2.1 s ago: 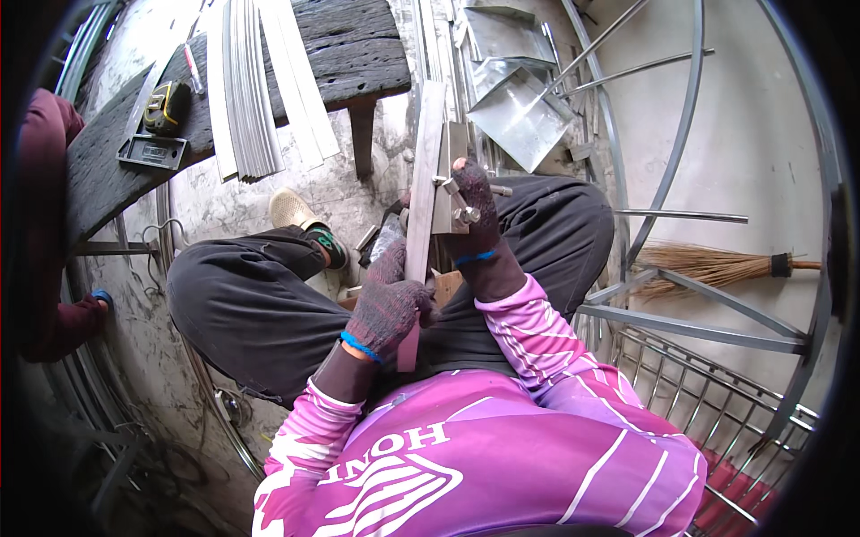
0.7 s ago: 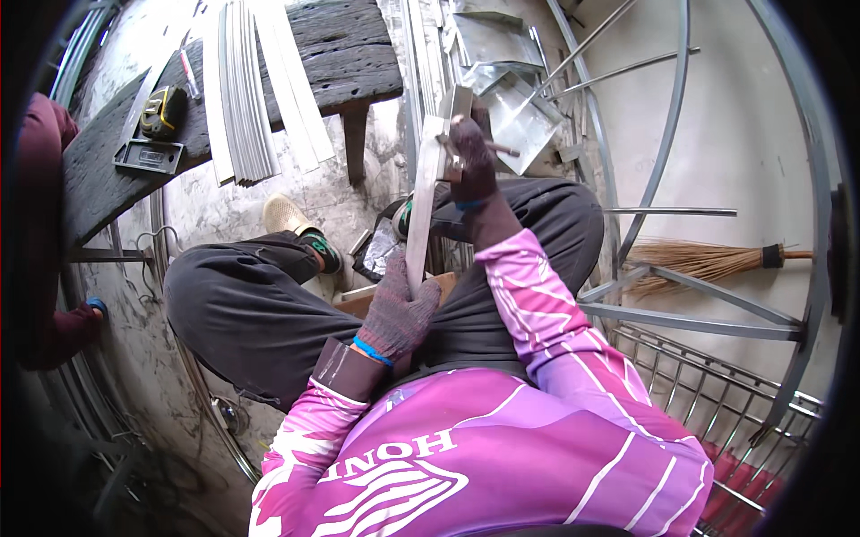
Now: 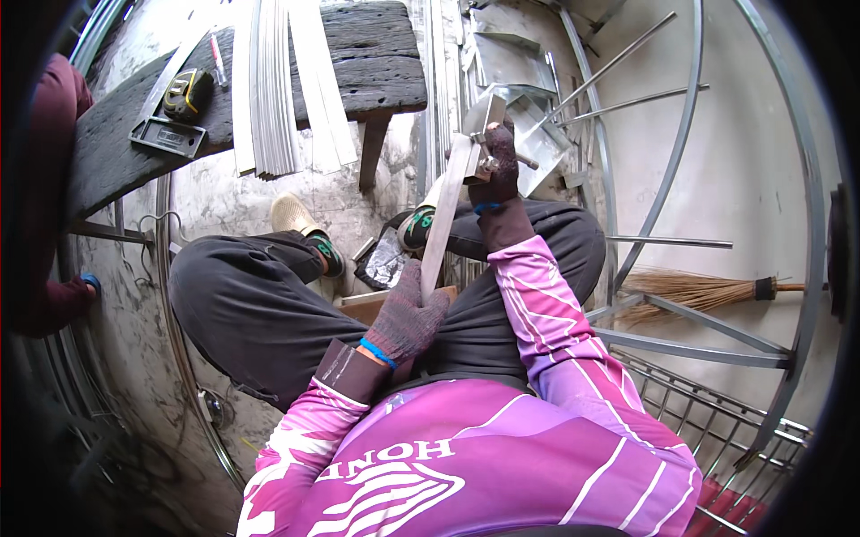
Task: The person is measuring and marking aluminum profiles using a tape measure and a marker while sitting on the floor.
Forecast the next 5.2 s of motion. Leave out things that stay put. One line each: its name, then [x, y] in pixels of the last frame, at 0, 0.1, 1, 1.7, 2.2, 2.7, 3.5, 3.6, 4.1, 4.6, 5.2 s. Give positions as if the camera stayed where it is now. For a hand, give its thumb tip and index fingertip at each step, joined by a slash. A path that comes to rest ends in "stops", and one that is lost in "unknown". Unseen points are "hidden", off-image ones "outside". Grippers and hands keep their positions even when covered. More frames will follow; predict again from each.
flat aluminum strip: [435, 248] [438, 245] [429, 245] [427, 242] [427, 245] [417, 244] [424, 244] [432, 238] [421, 177] [426, 165] [407, 172]
metal marking gauge block: [484, 138] [489, 128] [481, 145] [472, 151] [466, 169] [445, 194] [450, 198] [458, 194] [440, 198] [446, 176] [433, 164]
left hand: [444, 295]/[434, 272] [444, 293]/[433, 270] [437, 292]/[427, 270] [437, 291]/[431, 275] [437, 291]/[427, 269] [433, 287]/[423, 265] [420, 266]/[422, 265] [428, 272]/[424, 259] [416, 198]/[412, 194] [421, 167]/[415, 128] [405, 168]/[402, 135]
right hand: [506, 131]/[492, 117] [502, 130]/[495, 114] [465, 160]/[473, 136] [465, 166]/[472, 141] [453, 180]/[461, 150] [429, 216]/[438, 184] [458, 196]/[425, 195] [454, 202]/[440, 190] [429, 214]/[438, 185] [430, 202]/[446, 159] [421, 178]/[434, 148]

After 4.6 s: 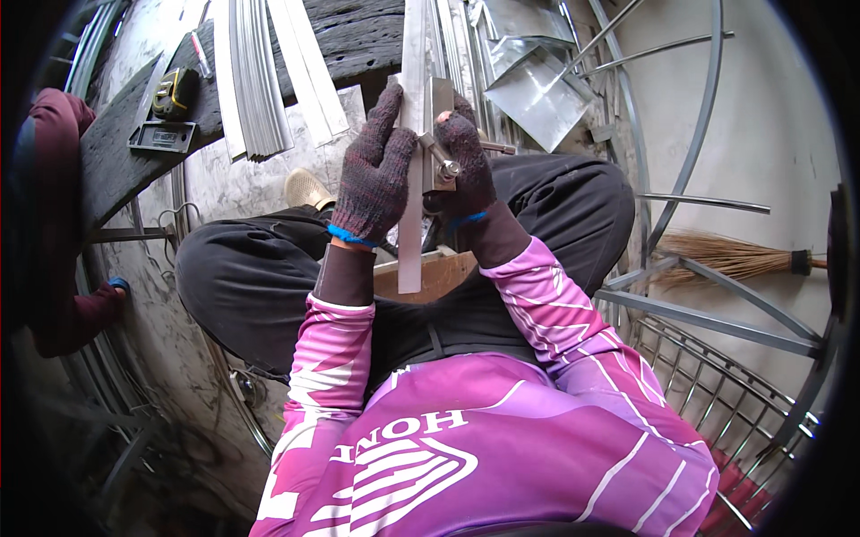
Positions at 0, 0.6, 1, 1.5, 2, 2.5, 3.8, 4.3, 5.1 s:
flat aluminum strip: [414, 128] [394, 137] [393, 142] [393, 139] [378, 126] [367, 105] [351, 101] [356, 100] [359, 102]
metal marking gauge block: [439, 137] [423, 125] [424, 153] [427, 160] [411, 166] [398, 180] [394, 256] [402, 229] [410, 239]
left hand: [408, 131]/[398, 90] [390, 134]/[385, 100] [385, 134]/[378, 103] [385, 136]/[375, 100] [366, 120]/[354, 91] [358, 97]/[351, 66] [348, 106]/[337, 78] [352, 107]/[343, 78] [356, 110]/[346, 81]
right hand: [424, 166]/[438, 118] [414, 141]/[421, 109] [409, 173]/[416, 135] [415, 176]/[414, 150] [390, 208]/[403, 155] [388, 203]/[402, 145] [385, 247]/[385, 186] [391, 244]/[387, 210] [397, 262]/[389, 235]

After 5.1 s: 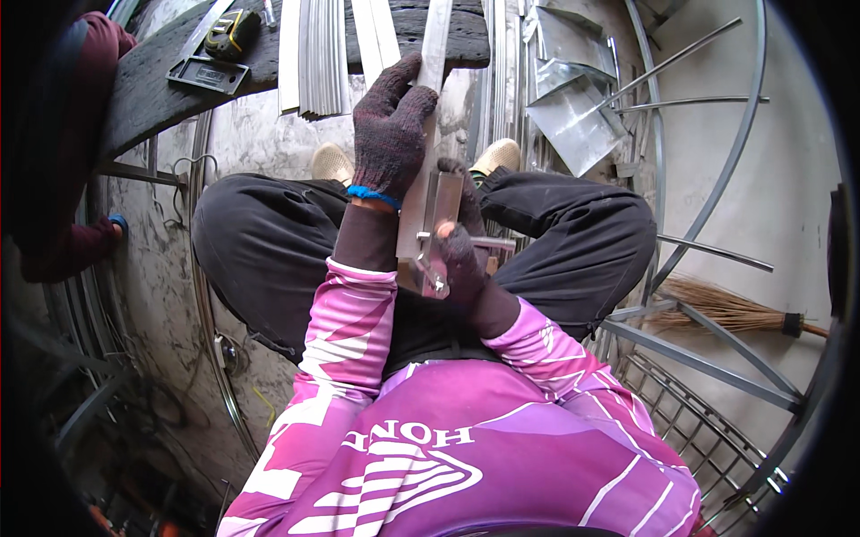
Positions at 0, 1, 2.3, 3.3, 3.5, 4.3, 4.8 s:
flat aluminum strip: [430, 86] [436, 88] [405, 76] [380, 11] [385, 15] [390, 21] [390, 21]
metal marking gauge block: [442, 232] [444, 237] [453, 229] [604, 152] [592, 151] [606, 154] [589, 146]
flat aluminum strip: [288, 38] [288, 38] [288, 38] [288, 38] [288, 38] [293, 23] [278, 19]
left hand: [427, 93]/[421, 62] [430, 97]/[425, 69] [396, 85]/[385, 48] [351, 4]/outside [397, 31]/[391, 5] [296, 79]/[273, 83] [262, 65]/[260, 58]
right hand: [427, 251]/[420, 224] [431, 239]/[423, 199] [462, 235]/[444, 213] [633, 154]/[595, 135] [614, 153]/[582, 143] [630, 166]/[607, 143] [616, 153]/[595, 137]

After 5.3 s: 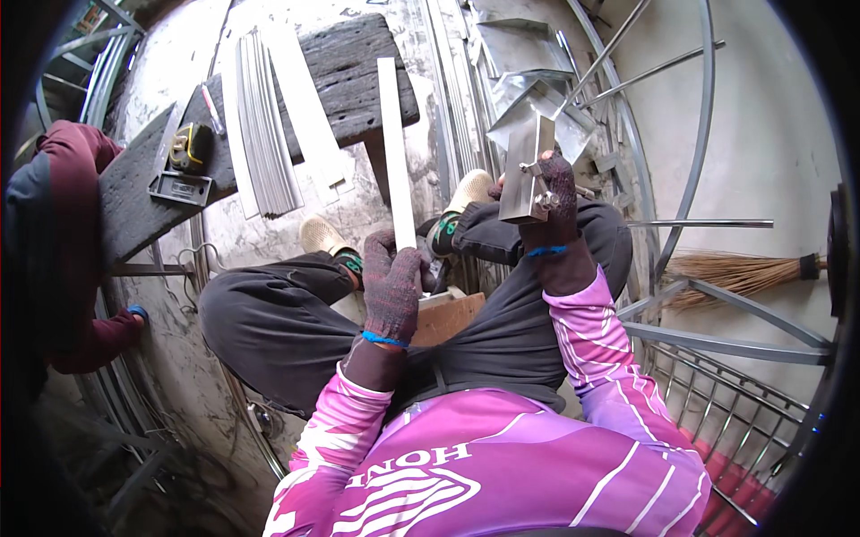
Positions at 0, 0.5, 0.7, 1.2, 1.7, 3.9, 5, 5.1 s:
metal marking gauge block: [527, 169] [449, 209] [435, 207] [440, 194] [439, 192] [434, 198] [427, 223] [426, 224]
flat aluminum strip: [399, 188] [397, 219] [389, 225] [397, 224] [390, 223] [389, 230] [387, 240] [389, 240]
left hand: [411, 252]/[406, 239] [437, 290]/[397, 239] [431, 293]/[400, 240] [437, 291]/[431, 264] [435, 291]/[400, 236] [434, 298]/[403, 245] [429, 304]/[419, 276] [430, 307]/[421, 282]
right hand: [552, 162]/[529, 154] [453, 230]/[443, 205] [430, 225]/[427, 196] [428, 217]/[428, 191] [426, 205]/[427, 177] [427, 210]/[426, 190] [425, 219]/[419, 199] [425, 221]/[418, 201]

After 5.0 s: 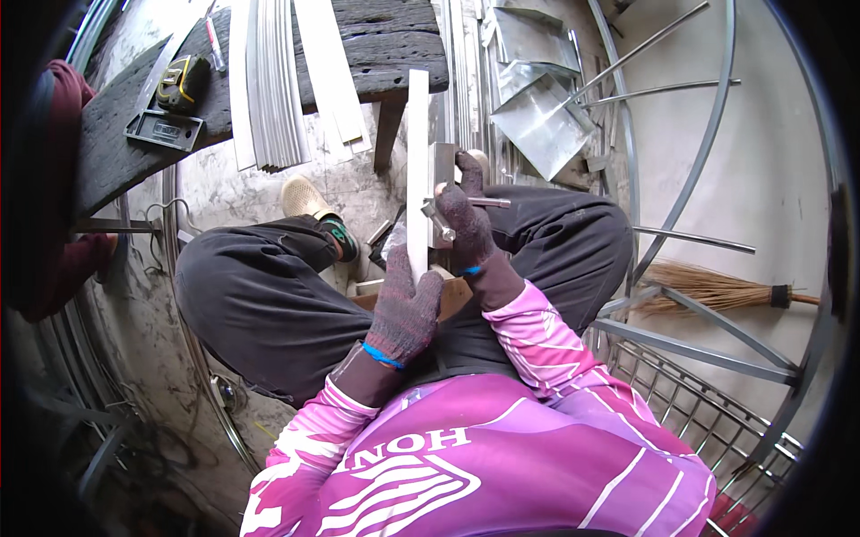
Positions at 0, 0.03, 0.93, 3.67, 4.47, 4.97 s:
metal marking gauge block: [442, 196] [442, 197] [448, 133] [496, 110] [534, 90] [562, 113]
flat aluminum strip: [418, 208] [418, 209] [428, 214] [454, 248] [482, 239] [474, 243]
left hand: [435, 282]/[426, 250] [435, 285]/[427, 258] [443, 274]/[437, 264] [475, 304]/[460, 282] [493, 307]/[479, 288] [434, 271]/[478, 274]
right hand: [440, 191]/[439, 170] [439, 194]/[438, 172] [453, 133]/[446, 113] [502, 104]/[504, 69] [535, 95]/[533, 77] [577, 120]/[566, 102]

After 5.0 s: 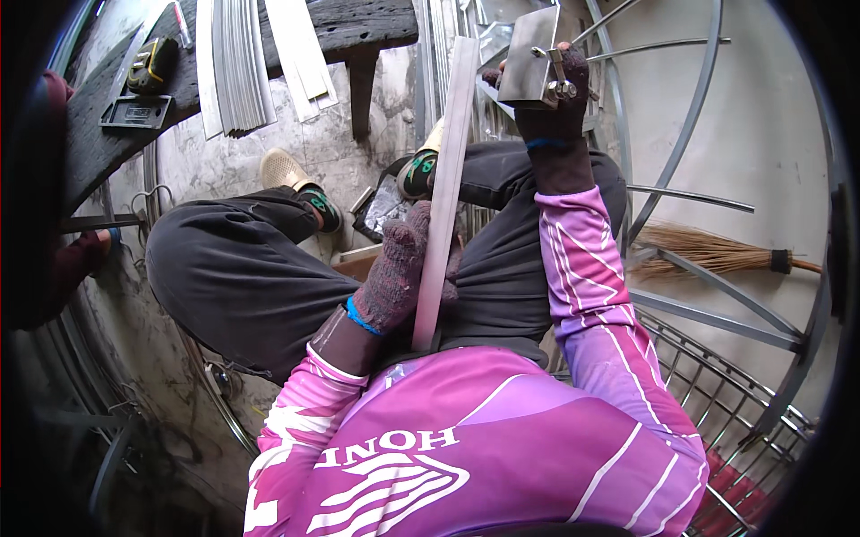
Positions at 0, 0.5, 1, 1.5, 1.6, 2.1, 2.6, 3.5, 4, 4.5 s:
metal marking gauge block: [532, 59] [504, 72] [475, 135] [466, 137] [482, 60] [489, 116] [435, 111] [414, 77] [411, 99] [394, 127]
flat aluminum strip: [445, 195] [441, 190] [436, 197] [431, 199] [440, 199] [393, 147] [403, 99] [381, 113] [383, 127] [361, 117]
left hand: [402, 224]/[454, 229] [458, 241]/[446, 211] [453, 260]/[439, 216] [451, 262]/[438, 239] [460, 266]/[447, 243] [399, 165]/[405, 163] [398, 114]/[395, 65] [378, 116]/[368, 72] [374, 120]/[371, 82] [358, 104]/[359, 77]
right hand: [548, 64]/[536, 49] [503, 93]/[501, 63] [442, 177]/[463, 134] [436, 171]/[458, 132] [469, 74]/[478, 47] [523, 100]/[473, 98] [423, 144]/[433, 100] [410, 95]/[419, 47] [396, 121]/[410, 74] [384, 154]/[391, 104]

